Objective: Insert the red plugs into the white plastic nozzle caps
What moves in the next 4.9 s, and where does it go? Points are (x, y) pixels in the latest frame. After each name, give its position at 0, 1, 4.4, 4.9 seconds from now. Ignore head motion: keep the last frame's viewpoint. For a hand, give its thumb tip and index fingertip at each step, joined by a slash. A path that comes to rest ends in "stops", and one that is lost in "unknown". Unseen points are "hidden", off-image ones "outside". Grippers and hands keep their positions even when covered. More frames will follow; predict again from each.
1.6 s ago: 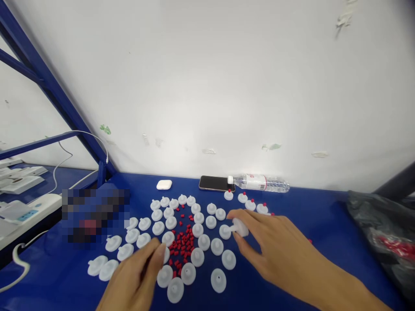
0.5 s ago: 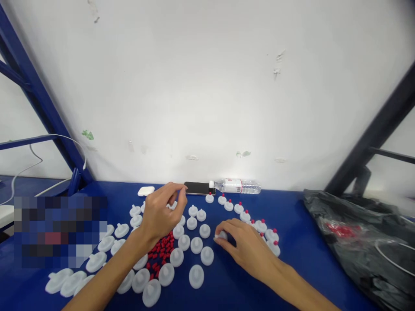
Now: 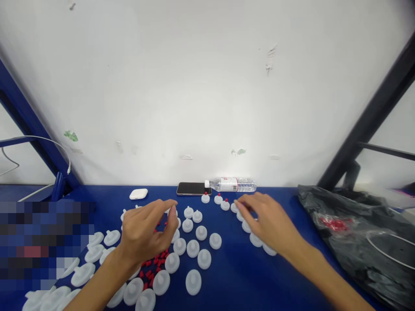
white plastic nozzle cap: (256, 239) (225, 236) hidden hidden
left hand: (170, 208)/(177, 207) (191, 237)/(199, 239) unknown
right hand: (237, 205)/(237, 211) (226, 235)/(226, 238) unknown

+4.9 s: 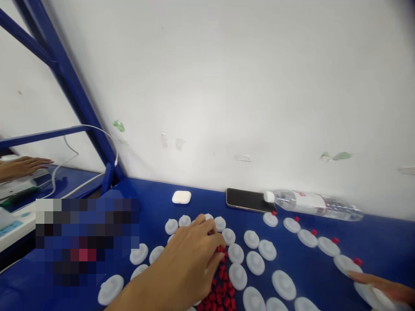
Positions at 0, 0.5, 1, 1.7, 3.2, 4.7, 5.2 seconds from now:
white plastic nozzle cap: hidden (368, 290) (368, 290) (364, 291) outside (298, 273) (298, 273)
white plastic nozzle cap: (328, 246) (328, 246) (328, 246) (328, 246) (328, 246) (327, 247) (295, 284)
left hand: (216, 249)/(223, 257) (215, 247)/(220, 254) (223, 257)/(225, 255) (230, 265)/(232, 272) (276, 302)/outside (224, 239)/(219, 248) outside/(287, 293)

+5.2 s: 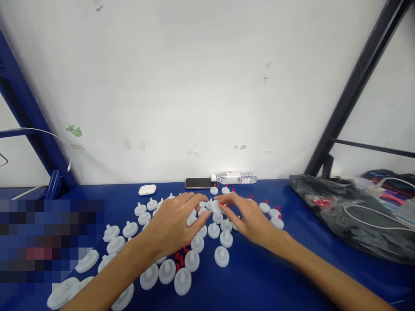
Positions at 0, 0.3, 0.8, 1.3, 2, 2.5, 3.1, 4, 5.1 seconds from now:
white plastic nozzle cap: (217, 206) (216, 215) (218, 215) (216, 216) (235, 197) (236, 208) stops
white plastic nozzle cap: (250, 202) (250, 202) (250, 202) (250, 202) (250, 202) (250, 202) (222, 200) (215, 220) (216, 216)
left hand: (208, 212)/(209, 203) (211, 216)/(215, 217) (210, 212)/(210, 213) (205, 213)/(194, 236) (180, 209)/(179, 214) (182, 202)/(180, 210) (198, 218)/(203, 208) (214, 213)/(213, 208) (207, 219)/(206, 226)
right hand: (222, 207)/(219, 205) (215, 223)/(211, 217) (216, 224)/(213, 209) (226, 217)/(215, 208) (235, 197)/(233, 196) (243, 188)/(245, 189) (226, 203)/(224, 201) (215, 227)/(212, 212) (217, 226)/(213, 203)

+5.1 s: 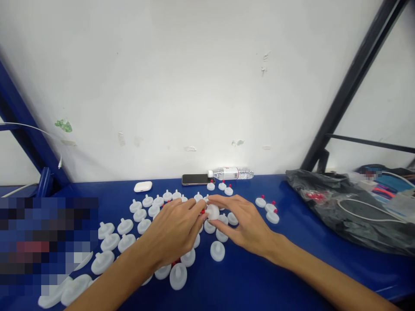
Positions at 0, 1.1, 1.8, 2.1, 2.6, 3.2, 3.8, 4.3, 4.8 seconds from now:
white plastic nozzle cap: (211, 212) (241, 182) (238, 199) stops
white plastic nozzle cap: (261, 202) (261, 202) (261, 202) (261, 202) (224, 195) (215, 216) (216, 216) (217, 215) (252, 170)
left hand: (203, 214)/(202, 222) (175, 199)/(175, 205) (175, 197)/(173, 208) (178, 196)/(172, 209) (193, 205)/(194, 210) (205, 225)/(206, 220) (208, 223)/(207, 223) (204, 213)/(196, 231) (176, 199)/(174, 209)
right hand: (213, 222)/(208, 199) (239, 184)/(236, 181) (244, 186)/(243, 188) (258, 193)/(263, 194) (229, 198)/(227, 196) (218, 222)/(213, 224) (212, 227)/(207, 205) (216, 222)/(209, 208) (251, 173)/(248, 165)

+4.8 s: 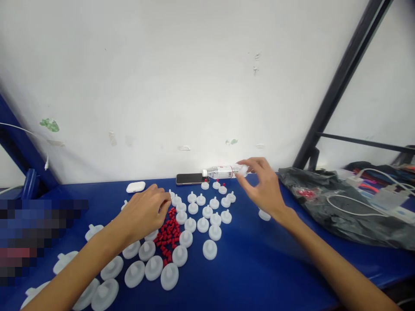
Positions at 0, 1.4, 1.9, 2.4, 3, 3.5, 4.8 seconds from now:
white plastic nozzle cap: (242, 169) (232, 210) stops
white plastic nozzle cap: (265, 214) (262, 216) (244, 213) (243, 210) (230, 186) (213, 216) (215, 219)
left hand: (167, 199)/(165, 210) (171, 202)/(172, 208) (179, 207)/(178, 193) (181, 212)/(175, 192) (169, 207)/(181, 194) (205, 235)/(202, 219) (214, 216)/(197, 244)
right hand: (241, 172)/(239, 164) (254, 215)/(263, 215) (236, 211)/(243, 211) (242, 214)/(245, 209) (227, 190)/(226, 183) (210, 222)/(211, 211) (223, 213)/(221, 220)

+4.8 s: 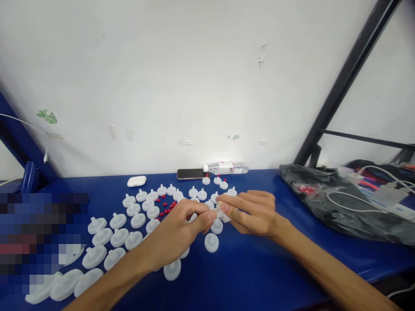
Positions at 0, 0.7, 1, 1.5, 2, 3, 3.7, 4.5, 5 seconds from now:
white plastic nozzle cap: (219, 212) (220, 204) (239, 176) (237, 177) (239, 179) (240, 200) (240, 200) (240, 200) hidden
white plastic nozzle cap: (265, 201) (265, 201) (265, 201) (265, 201) (265, 201) (265, 201) (250, 196) (234, 181) (202, 211)
left hand: (218, 209)/(201, 236) (196, 198)/(186, 222) (166, 189)/(166, 195) (169, 184)/(157, 204) (156, 183)/(148, 206) (142, 180)/(164, 164) (151, 187)/(167, 193) (178, 195)/(176, 198) (203, 223)/(202, 210)
right hand: (227, 206)/(225, 213) (221, 204)/(225, 200) (235, 179)/(242, 172) (232, 179)/(232, 175) (238, 178)/(237, 175) (256, 183)/(263, 189) (245, 192)/(250, 194) (237, 183)/(241, 179) (213, 217)/(209, 205)

